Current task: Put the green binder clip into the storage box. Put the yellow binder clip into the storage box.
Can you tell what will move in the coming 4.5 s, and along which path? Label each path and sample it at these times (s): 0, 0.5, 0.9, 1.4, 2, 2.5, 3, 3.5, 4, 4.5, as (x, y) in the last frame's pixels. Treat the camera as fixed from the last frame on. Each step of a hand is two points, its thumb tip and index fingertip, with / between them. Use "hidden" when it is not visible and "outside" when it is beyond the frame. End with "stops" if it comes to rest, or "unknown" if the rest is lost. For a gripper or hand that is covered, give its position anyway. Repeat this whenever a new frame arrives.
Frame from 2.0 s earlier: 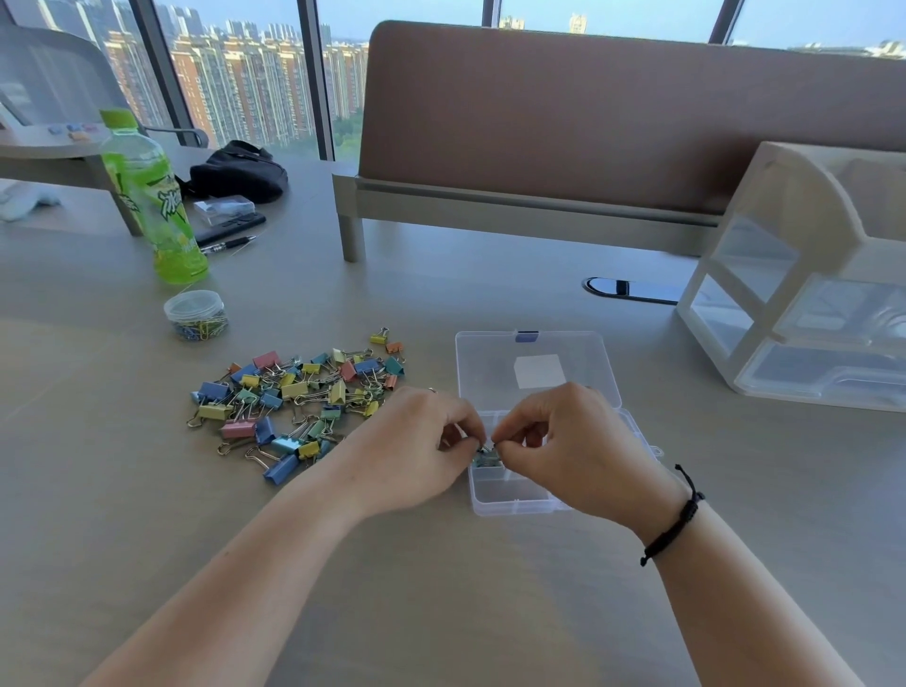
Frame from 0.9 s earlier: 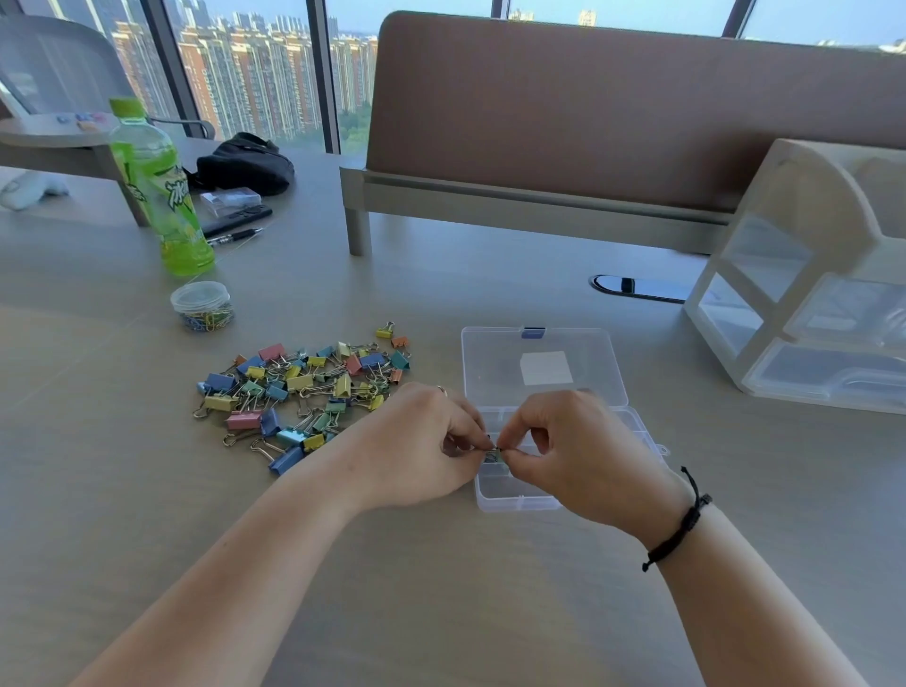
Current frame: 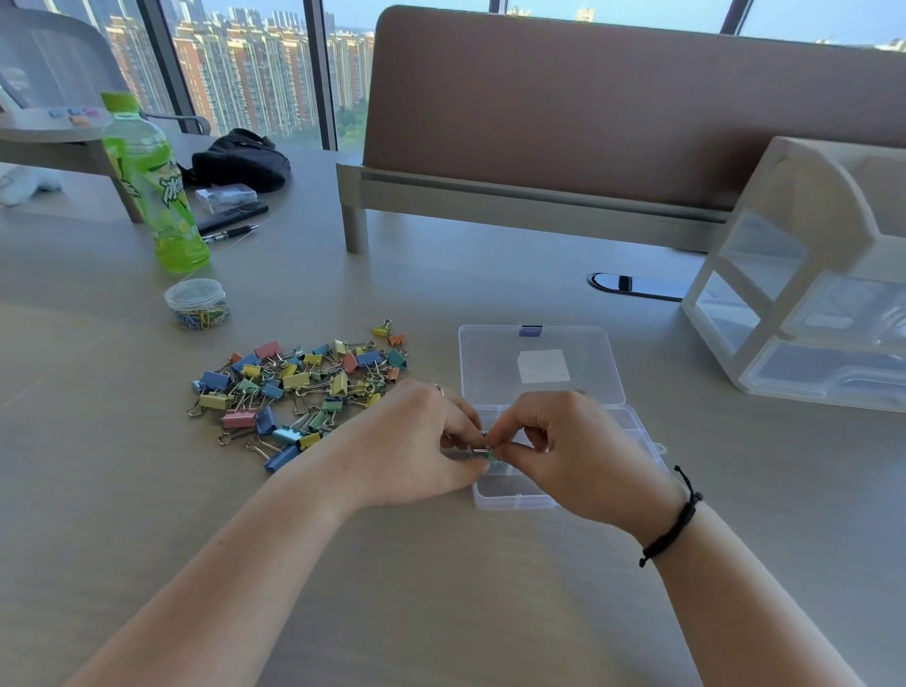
left hand: (484, 460)/(496, 451) (482, 455)/(498, 455) (464, 444)/(482, 451) (477, 456)/(496, 445) (489, 456)/(482, 458) (499, 465)/(493, 422) (507, 450)/(492, 436) (462, 438)/(456, 442) (372, 404)/(373, 356) (372, 404)/(364, 380)
right hand: (492, 443)/(483, 443) (498, 440)/(477, 449) (505, 445)/(477, 449) (500, 459)/(472, 448) (496, 453)/(498, 455) (509, 462)/(509, 439) (492, 453)/(504, 457) (464, 448)/(479, 470) (425, 413)/(436, 392) (378, 393)/(367, 376)

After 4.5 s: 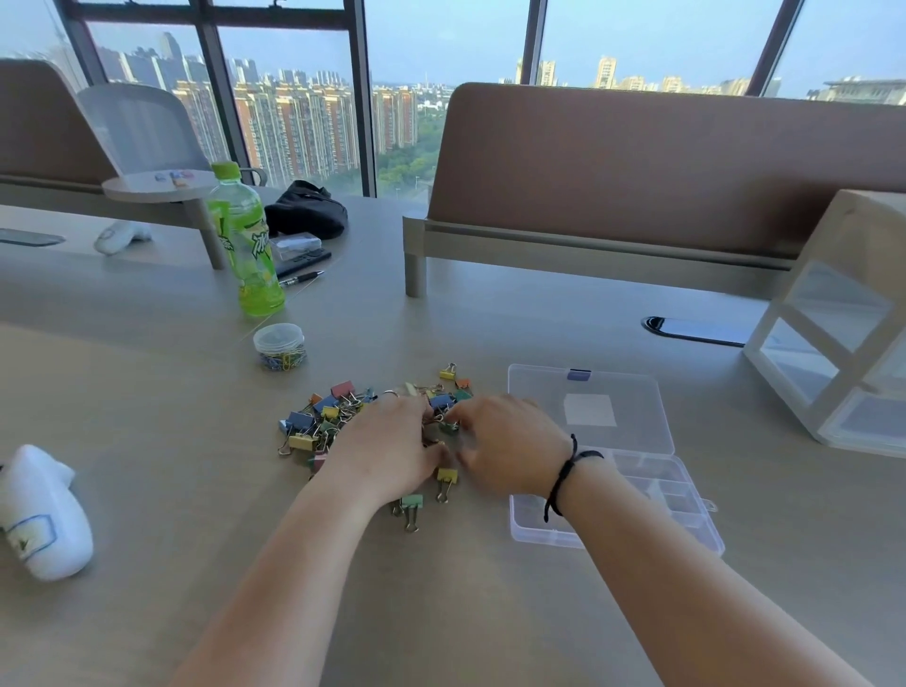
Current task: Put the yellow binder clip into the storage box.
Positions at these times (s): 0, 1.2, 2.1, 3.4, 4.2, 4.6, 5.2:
yellow-green binder clip: hidden hidden hidden (646, 447) (681, 451) (690, 467) (680, 491)
yellow binder clip: hidden hidden hidden hidden (611, 444) (641, 448) (645, 441)
left hand: (450, 448)/(438, 424) (433, 421)/(451, 405) (413, 408)/(437, 411) (443, 441)/(456, 445) (623, 401)/(639, 420) (676, 450)/(666, 464) (646, 439)/(642, 455)
right hand: (455, 437)/(441, 420) (460, 443)/(446, 412) (471, 463)/(431, 457) (650, 466)/(644, 451) (685, 471)/(682, 455) (685, 479)/(672, 459) (680, 486)/(661, 485)

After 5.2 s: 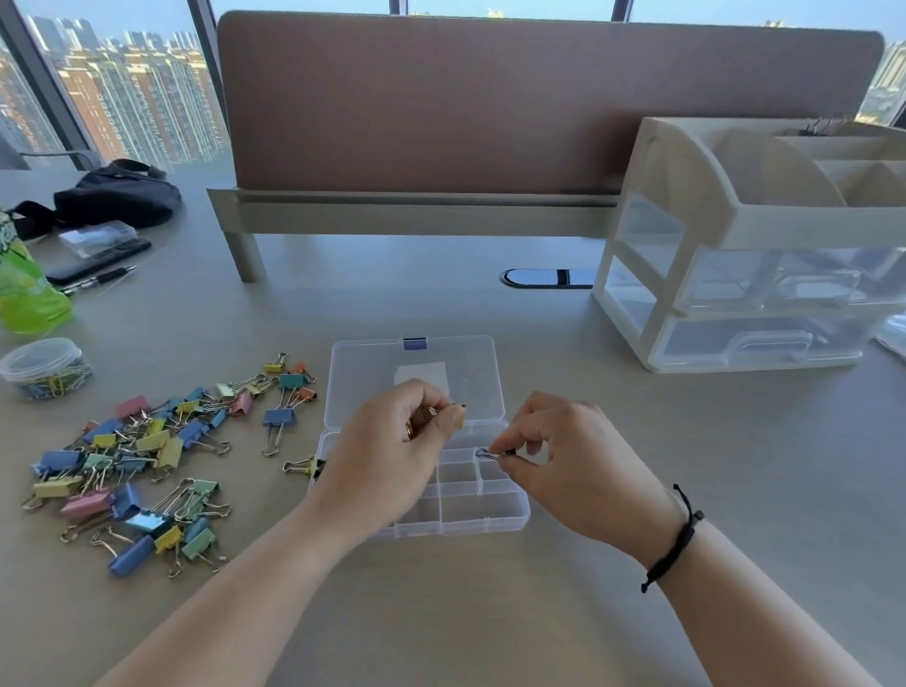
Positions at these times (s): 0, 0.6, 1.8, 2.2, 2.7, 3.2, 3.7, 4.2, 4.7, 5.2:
yellow binder clip: (456, 408) (460, 414) (470, 427) (475, 437) (475, 440) (474, 438) (476, 441) (474, 437) (476, 428) (500, 431)
left hand: (457, 406)/(454, 424) (463, 412)/(460, 429) (473, 427)/(470, 441) (480, 438)/(476, 445) (481, 440)/(478, 448) (481, 438)/(474, 449) (481, 440)/(477, 451) (477, 438)/(473, 451) (470, 425)/(481, 429) (474, 431)/(477, 438)
right hand: (499, 448)/(481, 450) (509, 451)/(483, 460) (527, 471)/(478, 453) (526, 474)/(477, 449) (500, 455)/(507, 441) (498, 461)/(501, 450) (501, 465)/(507, 456) (501, 461)/(499, 450) (473, 438)/(479, 426) (506, 434)/(500, 429)

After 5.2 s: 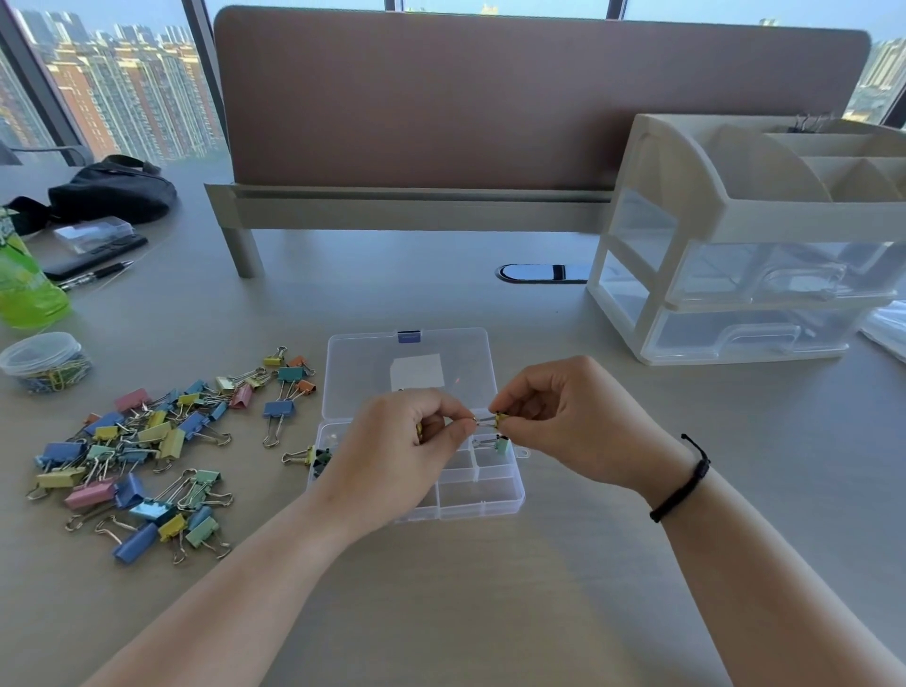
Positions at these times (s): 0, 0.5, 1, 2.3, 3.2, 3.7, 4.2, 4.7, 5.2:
yellow binder clip: (497, 419) (482, 434) (489, 424) (481, 455) (483, 444) (479, 451) stops
left hand: (471, 420)/(474, 427) (463, 418)/(471, 422) (473, 426)/(472, 434) (474, 446)/(481, 431) (476, 440)/(483, 425) (419, 412)/(441, 393) (471, 416)/(476, 382) (479, 419)/(473, 398) (472, 401)/(463, 397)
right hand: (502, 423)/(496, 418) (490, 444)/(485, 430) (492, 428)/(490, 413) (483, 452)/(483, 448) (466, 456)/(490, 443) (505, 392)/(504, 379) (475, 416)/(478, 414) (484, 437)/(474, 404) (489, 428)/(473, 410)

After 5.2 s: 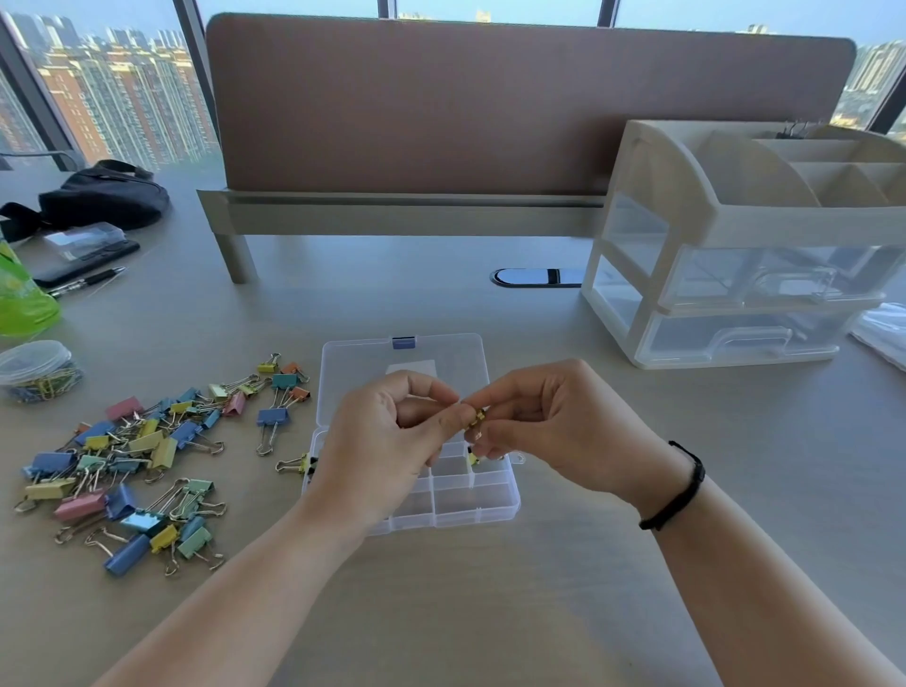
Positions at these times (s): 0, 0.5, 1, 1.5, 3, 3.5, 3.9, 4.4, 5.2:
yellow binder clip: (478, 416) (488, 451) (484, 450) (477, 450) (481, 452) (489, 460) (489, 464) (505, 477) (505, 477)
left hand: (466, 407)/(457, 404) (475, 456)/(488, 455) (472, 453)/(484, 451) (441, 435)/(461, 423) (472, 449)/(482, 435) (478, 455)/(499, 441) (477, 456)/(493, 454) (469, 456)/(484, 448) (281, 509)/(289, 440)
right hand: (483, 435)/(468, 417) (491, 458)/(497, 459) (493, 452)/(500, 462) (477, 453)/(497, 447) (492, 445)/(492, 453) (498, 454)/(496, 456) (498, 449)/(493, 463) (514, 442)/(496, 443) (369, 536)/(370, 470)

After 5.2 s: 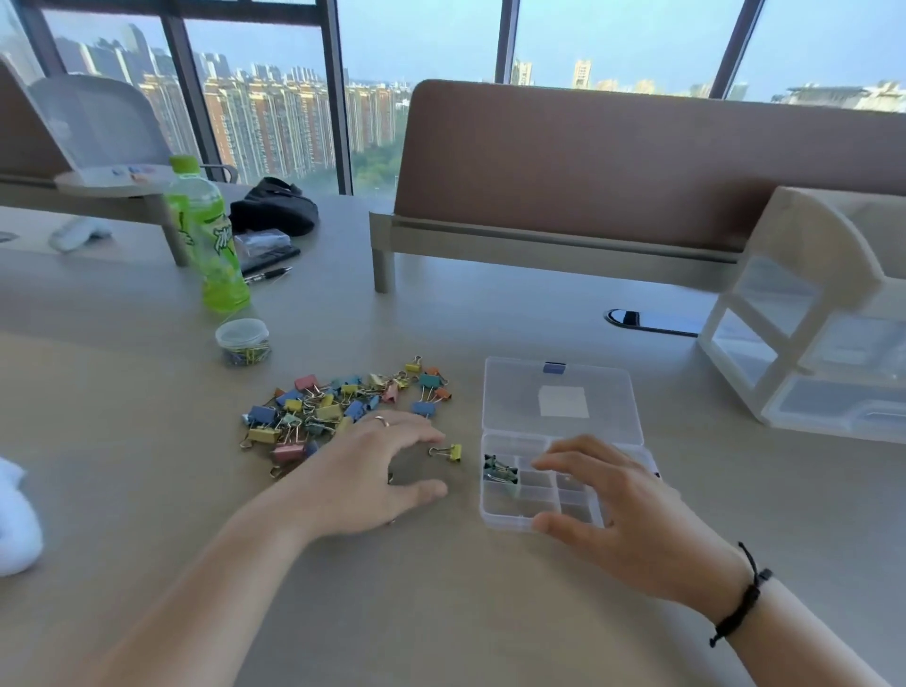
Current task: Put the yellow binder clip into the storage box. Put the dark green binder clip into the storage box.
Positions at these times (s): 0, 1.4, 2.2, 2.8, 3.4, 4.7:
yellow binder clip: (453, 452) (418, 484) hidden hidden hidden hidden
dark green binder clips: (377, 461) (377, 461) (367, 476) (376, 499) hidden (596, 435)
left hand: (447, 485)/(447, 430) (366, 461)/(385, 438) (336, 501)/(376, 433) (352, 405)/(370, 390) (404, 410)/(412, 407) (498, 446)/(461, 463)
right hand: (532, 521)/(525, 467) (401, 483)/(379, 441) (305, 509)/(357, 453) (354, 480)/(384, 476) (376, 487)/(397, 502) (597, 372)/(588, 419)

